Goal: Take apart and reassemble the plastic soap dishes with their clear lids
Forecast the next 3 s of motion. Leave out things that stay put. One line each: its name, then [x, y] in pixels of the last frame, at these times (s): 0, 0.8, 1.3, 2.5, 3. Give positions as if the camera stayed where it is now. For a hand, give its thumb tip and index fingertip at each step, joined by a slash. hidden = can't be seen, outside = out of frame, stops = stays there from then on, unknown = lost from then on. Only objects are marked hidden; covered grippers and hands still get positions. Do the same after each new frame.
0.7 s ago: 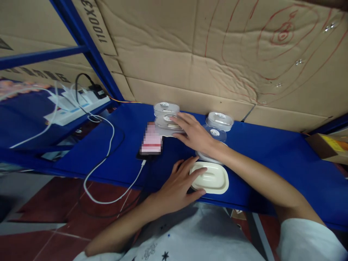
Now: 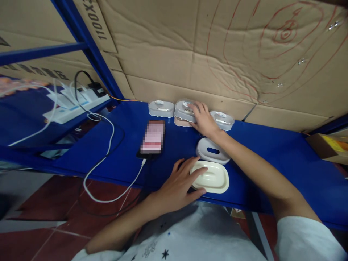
grey slotted soap dish tray: [186, 112] [181, 132] [183, 134] [181, 155] [180, 151]
clear lid with sticker: [186, 107] [182, 127] [184, 129] [181, 132] [186, 129]
left hand: [202, 190]/[207, 170] [204, 191]/[206, 174] [209, 196]/[206, 165] [185, 170]/[187, 164] [186, 163]/[184, 161]
right hand: [192, 123]/[187, 105] [186, 142]/[180, 125] [193, 143]/[185, 131] [185, 141]/[181, 140] [186, 166]/[179, 160]

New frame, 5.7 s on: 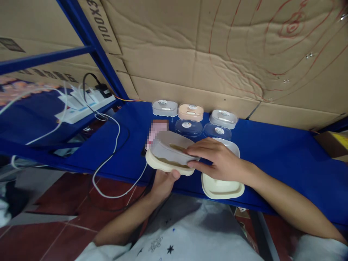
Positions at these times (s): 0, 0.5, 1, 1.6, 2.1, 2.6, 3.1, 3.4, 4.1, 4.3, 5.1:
grey slotted soap dish tray: [174, 149] [178, 155] [178, 155] [173, 156] [175, 156] [181, 142] [183, 132] stops
clear lid with sticker: [189, 128] [188, 128] [190, 137] [181, 149] [181, 149] [184, 136] [183, 128] stops
cream soap dish base: [166, 165] [179, 156] [181, 156] hidden hidden hidden hidden hidden hidden hidden hidden
grey slotted soap dish tray: [227, 148] [227, 148] [227, 148] [227, 148] [227, 148] [227, 148] [227, 148] [217, 149] [204, 158] [204, 158] [202, 162]
cream soap dish base: [223, 184] [223, 184] [223, 184] [223, 184] [223, 184] [223, 184] [223, 184] [222, 186] [198, 172] [197, 172] [203, 164]
left hand: [177, 170]/[181, 150] [182, 165]/[180, 151] [182, 165]/[182, 150] [182, 168]/[184, 149] [184, 166]/[182, 149] [185, 163]/[183, 144] [202, 183]/[203, 158] [214, 209]/[217, 168] [194, 164]/[186, 143] [193, 163]/[189, 144] [191, 162]/[186, 145]
right hand: [189, 165]/[182, 160] [195, 141]/[187, 131] [191, 146]/[188, 129] [189, 171]/[184, 140] [188, 176]/[185, 138] [189, 158]/[185, 125] [190, 141]/[187, 116] [217, 163]/[212, 156] [210, 176]/[200, 168] [208, 177]/[200, 170] [219, 146]/[219, 133]

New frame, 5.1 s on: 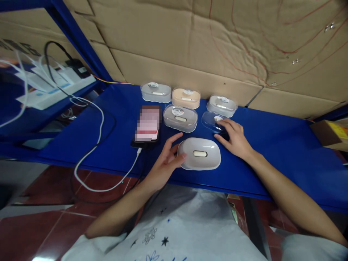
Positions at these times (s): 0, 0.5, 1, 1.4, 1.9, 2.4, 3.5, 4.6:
peach slotted soap dish tray: [186, 99] [186, 99] [186, 99] [186, 99] [186, 99] [186, 97] [200, 143] [184, 137]
clear lid with sticker: [186, 95] [186, 95] [186, 95] [186, 95] [186, 95] [187, 93] [201, 139] [185, 133]
grey slotted soap dish tray: [200, 154] [197, 152] [197, 151] [197, 149] [211, 132] [212, 132] [212, 132] [228, 159]
clear lid with sticker: [216, 122] [214, 132] [199, 147] [198, 145] [212, 127] [213, 128] [213, 128] [230, 155]
left hand: [187, 153]/[182, 134] [182, 147]/[181, 134] [182, 147]/[183, 135] [183, 147]/[182, 135] [193, 162]/[195, 143] [199, 155]/[203, 135] [189, 147]/[197, 127] [188, 148]/[191, 135]
right hand: [216, 135]/[217, 121] [215, 146]/[217, 124] [203, 168]/[201, 140] [204, 165]/[201, 137] [217, 136]/[214, 116] [191, 104]/[187, 98] [211, 161]/[201, 153] [233, 168]/[219, 144]

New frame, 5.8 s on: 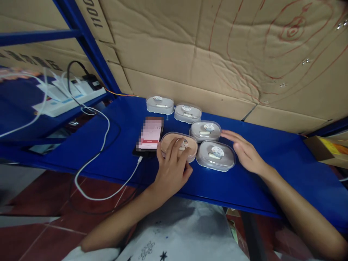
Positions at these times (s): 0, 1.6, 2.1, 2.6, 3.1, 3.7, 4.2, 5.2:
peach slotted soap dish tray: [179, 148] [179, 147] [197, 163] [199, 161] [197, 170] [191, 166] [199, 144] [191, 136]
clear lid with sticker: [181, 145] [180, 143] [198, 157] [200, 144] [195, 140] [188, 138] stops
cream soap dish base: hidden hidden hidden [198, 161] [196, 170] [191, 181] [187, 180] [190, 167]
grey slotted soap dish tray: [215, 157] [219, 134] stops
clear lid with sticker: [216, 153] [219, 130] stops
grey soap dish with clear lid: [206, 131] [217, 118] stops
right hand: [231, 147]/[218, 137] [203, 150]/[198, 132] [204, 173]/[201, 155] [207, 149]/[206, 143] [201, 151]/[195, 143] [198, 187]/[192, 169] [200, 160]/[199, 147] [201, 176]/[192, 159]

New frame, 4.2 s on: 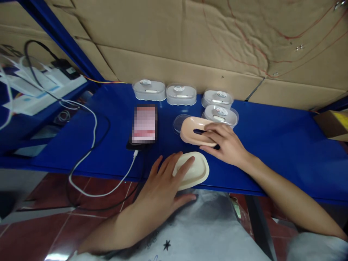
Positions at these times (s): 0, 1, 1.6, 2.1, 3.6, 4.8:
peach slotted soap dish tray: [198, 131] [188, 124] [188, 125] [194, 122] [185, 157] [185, 158]
cream soap dish base: [188, 170] [189, 159] [187, 158] [188, 157] [183, 171] [184, 173]
left hand: [193, 191]/[195, 160] [193, 174]/[166, 136] [180, 148]/[187, 141] [184, 151]/[184, 138] [166, 152]/[184, 139] [161, 152]/[188, 143]
right hand: [201, 148]/[199, 135] [202, 166]/[192, 149] [203, 142]/[196, 128] [201, 139]/[197, 128] [203, 186]/[186, 160] [206, 181]/[189, 162]

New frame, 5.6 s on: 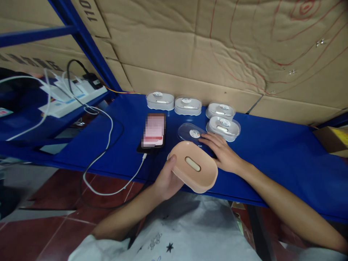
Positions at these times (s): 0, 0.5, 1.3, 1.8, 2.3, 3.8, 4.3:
peach slotted soap dish tray: [193, 165] [194, 163] [189, 163] [192, 162] [192, 156] [184, 126] [184, 126]
clear lid with sticker: [192, 134] [200, 140] [194, 157] [196, 158] [195, 154] [185, 122] [185, 122]
grey slotted soap dish tray: [223, 129] [223, 129] [223, 129] [223, 129] [223, 129] [216, 171] [212, 163]
clear lid with sticker: [225, 125] [225, 125] [225, 125] [225, 125] [225, 125] [223, 133] [223, 133]
left hand: [175, 153]/[189, 148] [176, 151]/[193, 148] [172, 160]/[193, 147] [181, 160]/[193, 145] [184, 157]/[188, 143] [210, 186]/[216, 169] [206, 178]/[211, 171]
right hand: [204, 157]/[199, 142] [213, 151]/[209, 135] [206, 182]/[199, 160] [202, 185]/[198, 158] [198, 178]/[198, 141] [227, 144]/[223, 131] [219, 187]/[208, 165]

